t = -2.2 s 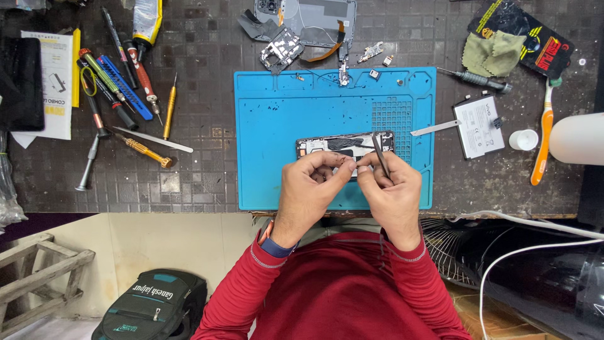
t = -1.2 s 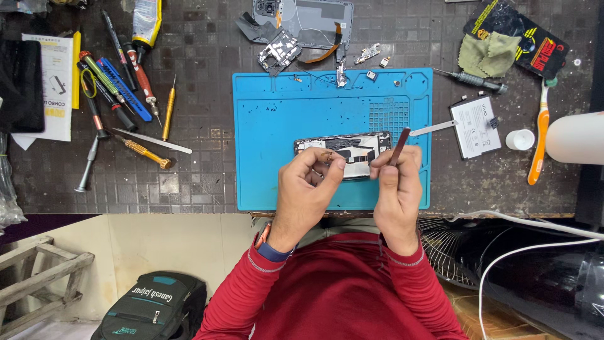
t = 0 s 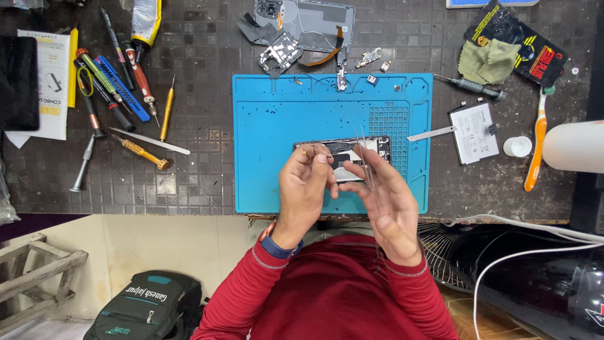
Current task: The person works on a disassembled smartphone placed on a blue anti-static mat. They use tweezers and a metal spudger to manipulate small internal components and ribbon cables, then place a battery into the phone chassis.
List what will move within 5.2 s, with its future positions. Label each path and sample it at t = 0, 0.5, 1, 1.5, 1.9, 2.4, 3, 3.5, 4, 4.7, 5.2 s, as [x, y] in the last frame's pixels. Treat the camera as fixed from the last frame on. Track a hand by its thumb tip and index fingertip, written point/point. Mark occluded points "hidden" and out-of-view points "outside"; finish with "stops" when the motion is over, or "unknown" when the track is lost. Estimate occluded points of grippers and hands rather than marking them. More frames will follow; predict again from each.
metal tweezers: [369, 175] hidden hidden hidden hidden hidden hidden hidden [426, 138] [446, 159] [446, 159]
tiny flex cable: [319, 153] [340, 161] [342, 160] [346, 161] [348, 162] [350, 163] [349, 165] [339, 160] [305, 145] hidden hidden
left hand: [324, 156]/[329, 157] [340, 164]/[344, 162] [347, 164]/[348, 165] [348, 164]/[347, 168] [350, 165]/[350, 169] [351, 166]/[351, 168] [352, 168]/[352, 170] [348, 164]/[347, 165] [308, 149]/[302, 154] [304, 148]/[299, 150] [304, 148]/[300, 148]
right hand: [382, 216]/[376, 161] [354, 176]/[358, 165] [357, 171]/[356, 169] [358, 172]/[357, 168] [358, 171]/[357, 170] [360, 170]/[360, 171] [360, 171]/[360, 175] [368, 172]/[371, 167] [422, 138]/[427, 132] [368, 153]/[372, 147] [384, 148]/[387, 148]

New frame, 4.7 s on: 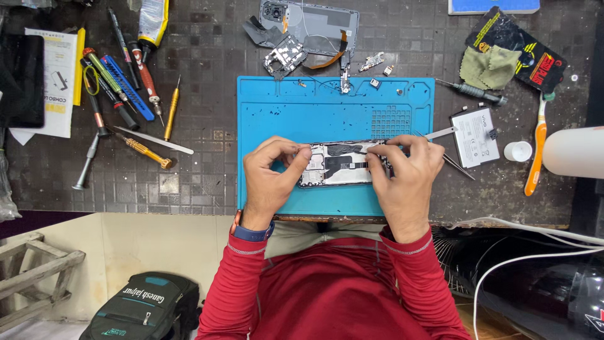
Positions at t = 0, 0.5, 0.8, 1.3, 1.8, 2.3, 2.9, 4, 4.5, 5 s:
tiny flex cable: hidden hidden hidden hidden hidden hidden hidden [316, 145] [330, 162] [323, 150]
left hand: [307, 151]/[302, 152] [307, 151]/[303, 150] [307, 151]/[304, 151] [309, 152]/[306, 150] [309, 152]/[307, 150] [312, 153]/[309, 151] [312, 153]/[311, 149] [313, 154]/[313, 141] [314, 171]/[327, 159] [318, 165]/[323, 151]
right hand: [371, 156]/[374, 151] [386, 152]/[389, 151] [396, 150]/[399, 148] [393, 151]/[395, 146] [371, 157]/[376, 154] [381, 155]/[386, 152] [400, 152]/[394, 146] [396, 152]/[394, 149] [394, 153]/[393, 147] [392, 153]/[393, 144]

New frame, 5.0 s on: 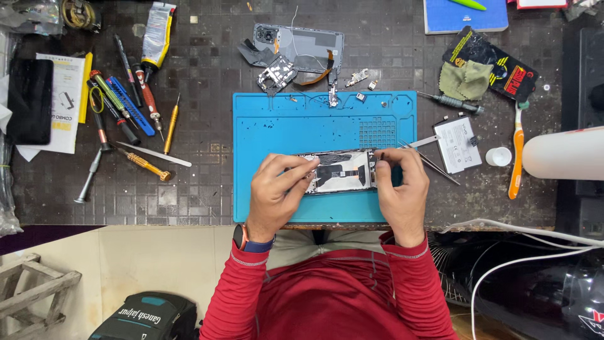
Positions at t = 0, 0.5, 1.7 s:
tiny flex cable: [316, 161] [312, 167] [299, 163]
left hand: [312, 176]/[316, 161] [309, 176]/[310, 165] [301, 167]/[295, 161]
right hand: [381, 162]/[381, 154] [388, 162]/[386, 156] [398, 156]/[399, 142]

